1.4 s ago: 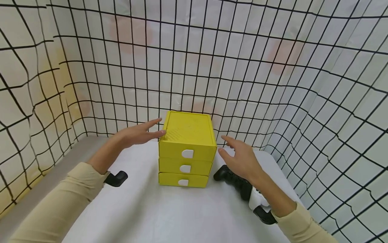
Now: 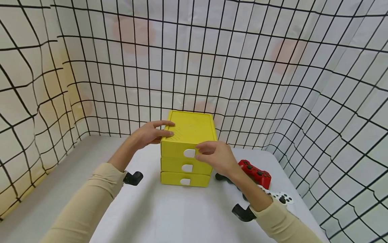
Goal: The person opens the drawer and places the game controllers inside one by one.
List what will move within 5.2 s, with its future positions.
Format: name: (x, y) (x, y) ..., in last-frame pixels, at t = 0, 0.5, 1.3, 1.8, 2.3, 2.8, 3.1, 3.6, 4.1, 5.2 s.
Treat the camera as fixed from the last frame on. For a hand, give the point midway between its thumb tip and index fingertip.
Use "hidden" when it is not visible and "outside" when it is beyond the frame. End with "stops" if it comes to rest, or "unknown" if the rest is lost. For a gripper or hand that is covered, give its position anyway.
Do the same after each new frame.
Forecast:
yellow drawer with white handle: (188, 151) (189, 152) (188, 152) (188, 155) (188, 158) (188, 162) (189, 166) stops
right hand: (198, 152) (196, 153) (197, 152) (197, 156) (197, 161) (198, 168) (198, 173) (198, 176) (220, 163) (276, 178)

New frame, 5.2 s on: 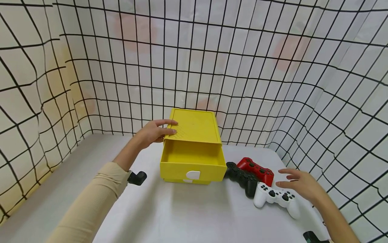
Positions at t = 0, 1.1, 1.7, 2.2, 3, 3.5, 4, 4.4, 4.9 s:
white game controller: (278, 196) (277, 196) (276, 197) (277, 197) (278, 176) (271, 156) (254, 140) (235, 134) (215, 138)
right hand: (279, 175) (280, 195) (280, 197) (281, 198) (282, 175) (276, 155) (262, 138) (243, 134) (224, 139)

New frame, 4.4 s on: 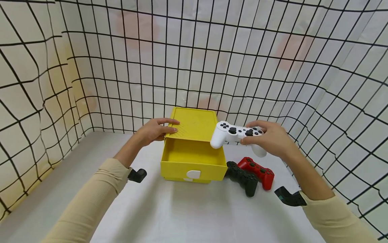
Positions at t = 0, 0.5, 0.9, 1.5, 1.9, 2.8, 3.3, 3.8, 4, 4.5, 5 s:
white game controller: (239, 134) (218, 138) (207, 141) (202, 143) (199, 143) (198, 144) (193, 149) stops
right hand: (245, 134) (225, 138) (214, 141) (209, 143) (207, 143) (205, 144) (200, 149) (198, 150) (198, 150) (200, 152) (200, 153)

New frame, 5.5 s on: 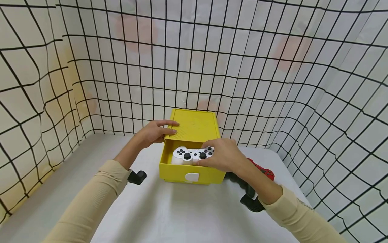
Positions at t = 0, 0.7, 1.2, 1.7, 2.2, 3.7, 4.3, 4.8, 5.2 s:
yellow drawer with white handle: (192, 168) (192, 168) (192, 168) (192, 168) (192, 168) (193, 167) (193, 164) (193, 157) (193, 156)
right hand: (201, 156) (200, 158) (200, 158) (202, 155) (211, 154) (218, 156) (218, 154) (218, 150) (217, 148)

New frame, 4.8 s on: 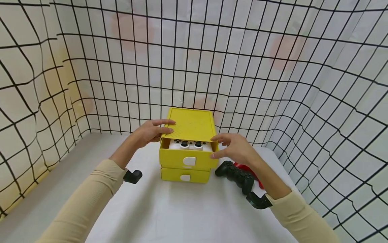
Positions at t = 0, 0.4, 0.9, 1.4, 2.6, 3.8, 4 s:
yellow drawer with white handle: (189, 156) (189, 154) (189, 150) stops
yellow drawer with white handle: (186, 169) (186, 169) (186, 169) (186, 169) (186, 169) (185, 162) (185, 162)
right hand: (214, 148) (213, 147) (213, 144) (213, 143) (204, 157) (193, 163) (193, 163)

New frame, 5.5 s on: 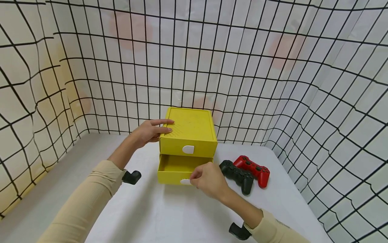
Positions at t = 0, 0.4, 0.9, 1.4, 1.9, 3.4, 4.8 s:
yellow drawer with white handle: (185, 171) (185, 174) (185, 175) (185, 176) (184, 180) stops
right hand: (193, 180) (193, 186) (192, 187) (191, 190) (190, 198) (224, 164) (245, 172)

